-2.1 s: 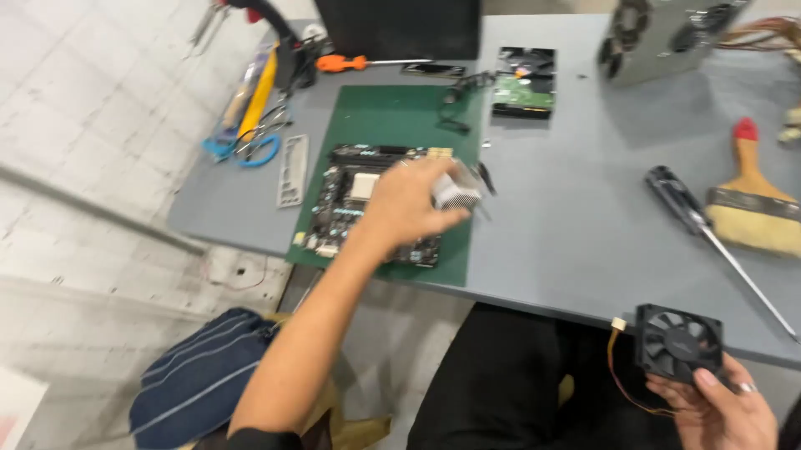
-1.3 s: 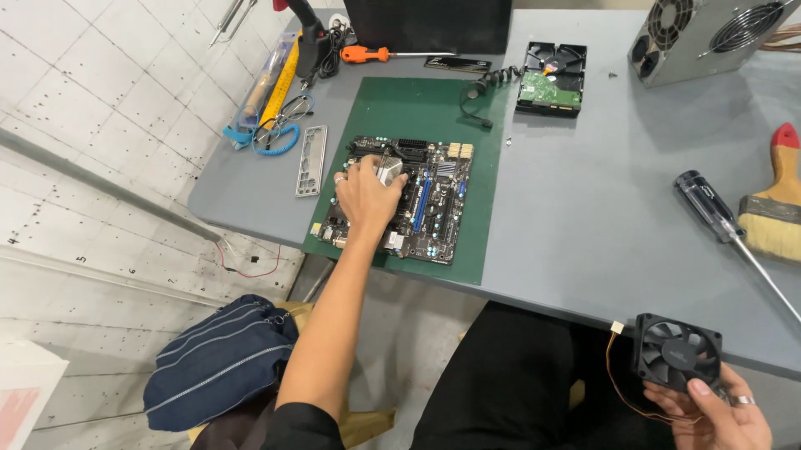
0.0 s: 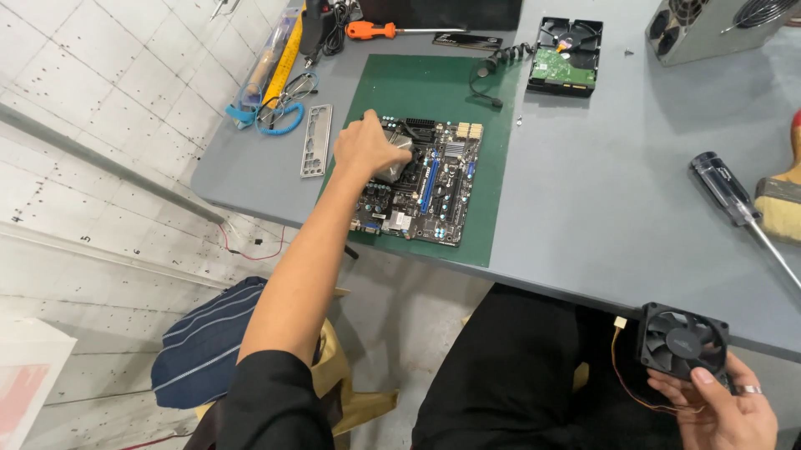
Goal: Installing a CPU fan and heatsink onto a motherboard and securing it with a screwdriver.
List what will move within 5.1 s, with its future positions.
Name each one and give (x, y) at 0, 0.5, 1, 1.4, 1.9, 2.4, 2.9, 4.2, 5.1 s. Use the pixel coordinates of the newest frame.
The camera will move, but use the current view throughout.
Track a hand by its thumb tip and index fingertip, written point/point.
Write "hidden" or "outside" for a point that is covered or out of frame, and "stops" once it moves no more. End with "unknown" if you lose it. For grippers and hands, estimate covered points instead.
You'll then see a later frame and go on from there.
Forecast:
silver finned heatsink: (394, 160) (402, 150) (400, 154) (400, 156) (398, 155) (397, 151) (538, 175) (637, 267) (626, 269)
black CPU fan with cable: (683, 342) (677, 345) (682, 346) (682, 346) (681, 346) (679, 349) (683, 351) (699, 349) (649, 281)
left hand: (404, 156)/(374, 133) (393, 177)/(411, 113) (384, 180)/(409, 135) (384, 182)/(411, 135) (380, 175)/(410, 137) (382, 170)/(410, 132) (535, 207)/(548, 150) (631, 298)/(627, 238) (649, 325)/(648, 241)
right hand: (697, 365)/(708, 351) (692, 366)/(701, 347) (699, 367)/(702, 347) (698, 368)/(706, 351) (697, 367)/(706, 353) (699, 370)/(709, 359) (704, 384)/(712, 356) (716, 379)/(727, 353) (668, 309)/(678, 275)

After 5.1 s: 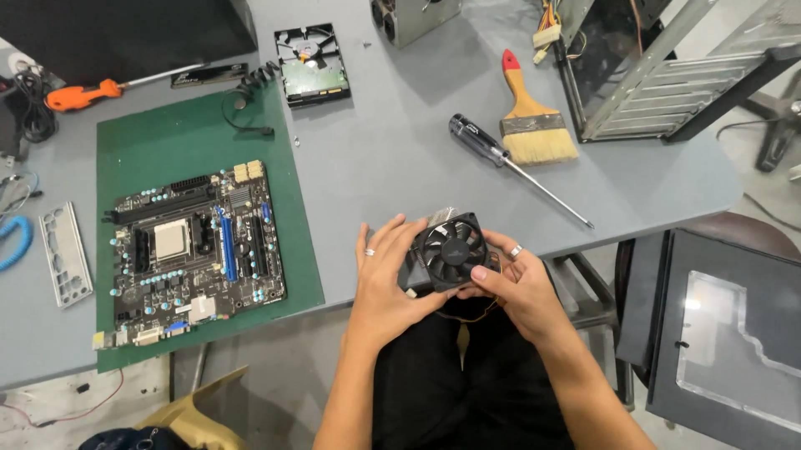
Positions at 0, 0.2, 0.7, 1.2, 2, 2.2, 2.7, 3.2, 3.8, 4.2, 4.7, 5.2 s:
black CPU fan with cable: (453, 251) (448, 250) (441, 238) (445, 248) (467, 225) (447, 230) (445, 234) (442, 233) (445, 229) (444, 230) (444, 231) (438, 230)
left hand: (462, 295)/(426, 224) (457, 286)/(419, 221) (451, 278)/(413, 214) (475, 281)/(410, 240) (460, 289)/(391, 205) (461, 276)/(414, 207) (454, 267)/(412, 212) (452, 265)/(409, 212) (458, 268)/(413, 213) (457, 268)/(414, 214) (415, 283)/(396, 209) (432, 273)/(405, 206)
right hand: (473, 271)/(473, 234) (470, 279)/(473, 234) (490, 267)/(492, 230) (493, 269)/(496, 253) (483, 212)/(482, 205) (463, 218)/(466, 216) (458, 221)/(467, 213) (452, 217)/(460, 210) (450, 205)/(461, 211) (451, 206)/(463, 213) (454, 213)/(464, 197) (452, 259)/(437, 204)

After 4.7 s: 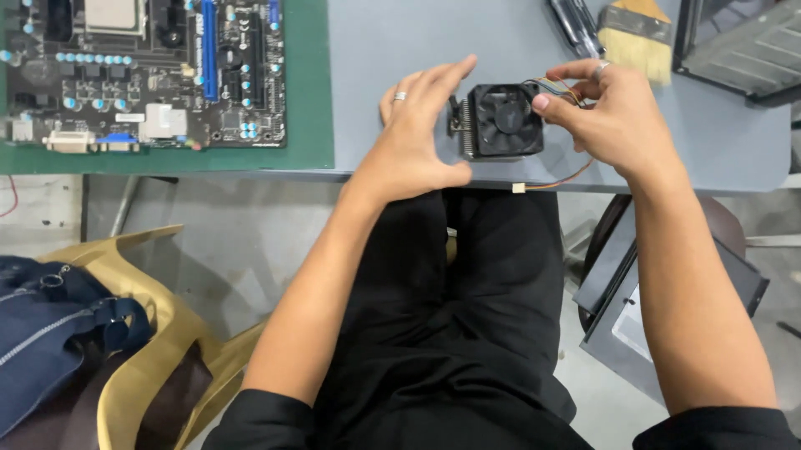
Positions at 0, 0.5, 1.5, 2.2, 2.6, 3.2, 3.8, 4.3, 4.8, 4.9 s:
black CPU fan with cable: (507, 120) (509, 113) (509, 121) (495, 131) (510, 128) (511, 126) (506, 131) stops
left hand: (461, 172)/(474, 64) (477, 167)/(480, 66) (476, 167)/(482, 69) (491, 181)/(499, 83) (485, 182)/(496, 74) (484, 179)/(490, 78) (470, 186)/(494, 81) (472, 181)/(489, 77) stops
right hand: (537, 97)/(547, 83) (516, 155)/(520, 79) (513, 165)/(536, 85) (546, 24)/outside (560, 150)/(558, 79) (525, 174)/(540, 84) (511, 179)/(535, 94) (512, 173)/(532, 112) (512, 176)/(533, 116) (511, 177)/(532, 119)

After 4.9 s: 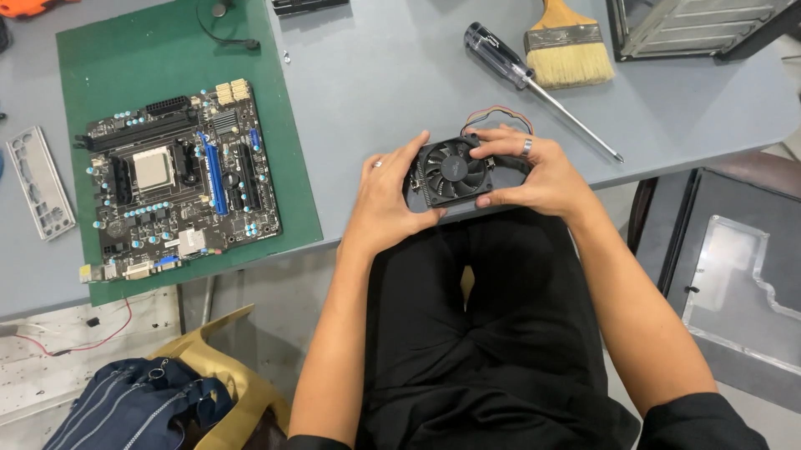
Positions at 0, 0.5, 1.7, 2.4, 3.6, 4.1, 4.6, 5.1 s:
silver finned heatsink: (423, 184) (424, 182) (423, 182) (422, 165) hidden hidden hidden hidden
black CPU fan with cable: (453, 170) (454, 171) (454, 171) (452, 152) (442, 158) stops
screwdriver with black and clear handle: (529, 82) (529, 82) (529, 85) (714, 74) (501, 88) (475, 110) (473, 131) (506, 100)
left hand: (443, 218)/(426, 134) (447, 216)/(424, 132) (449, 217)/(424, 131) (451, 205)/(413, 120) (459, 195)/(414, 129) stops
right hand: (472, 208)/(472, 156) (478, 213)/(477, 128) (536, 113)/(551, 94) (673, 123)/(669, 96) (491, 121)/(480, 107) (467, 136)/(458, 127) (444, 159)/(456, 139) (470, 145)/(462, 122)

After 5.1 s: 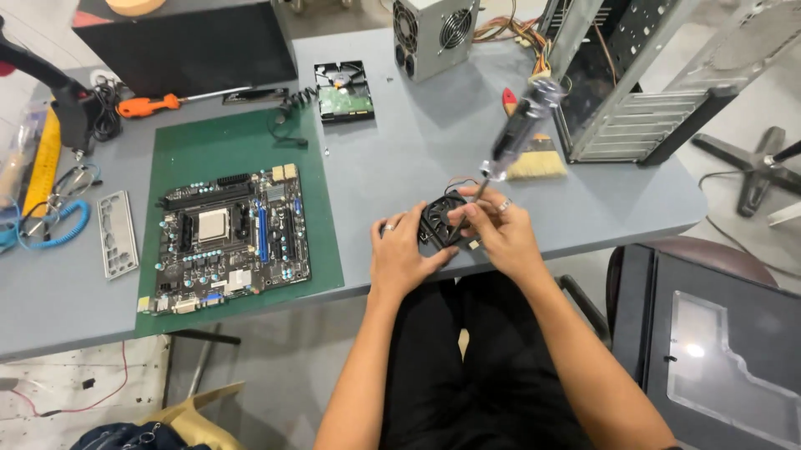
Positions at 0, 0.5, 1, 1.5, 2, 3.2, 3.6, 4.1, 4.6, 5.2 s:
screwdriver with black and clear handle: (489, 176) (480, 185) (464, 191) (475, 188) (472, 202) (464, 207) (461, 213) (479, 200) (488, 136) (468, 153)
right hand: (466, 206)/(459, 191) (461, 218)/(452, 197) (455, 221)/(448, 212) (459, 219)/(448, 209) (458, 226)/(446, 217) (454, 232)/(452, 223) (446, 232)/(451, 229) (456, 223)/(456, 218) (450, 172)/(446, 174) (429, 182)/(428, 184)

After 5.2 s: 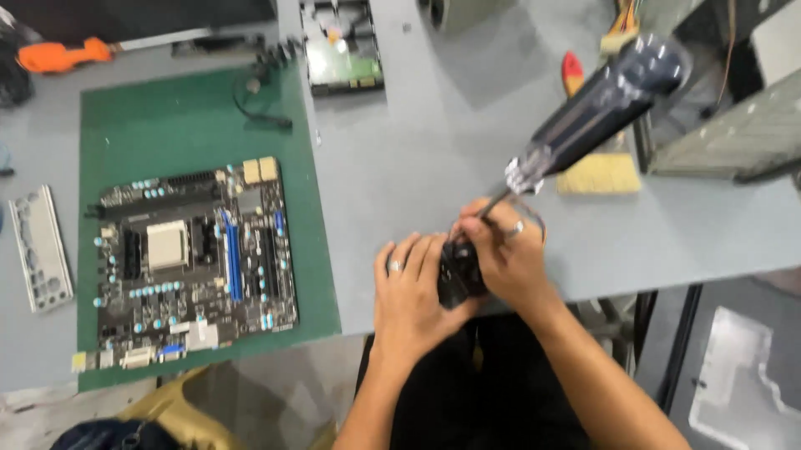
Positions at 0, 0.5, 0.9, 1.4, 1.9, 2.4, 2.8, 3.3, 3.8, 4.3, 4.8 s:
black CPU fan with cable: (462, 266) (460, 271) (463, 266) (462, 271) (460, 268) (483, 256) stops
screwdriver with black and clear handle: (521, 180) (461, 215) (484, 174) (463, 208) (474, 183) (630, 150) (581, 135) (563, 142) (650, 189) (628, 219) (623, 206)
right hand: (460, 219)/(458, 218) (436, 235)/(457, 233) (445, 225)/(452, 208) (440, 235)/(455, 230) (464, 224)/(447, 212) (555, 196)/(545, 183) (529, 186)/(520, 178) (504, 188)/(514, 188) (563, 231)/(558, 226) (551, 248)/(552, 238) (547, 243)/(546, 237)

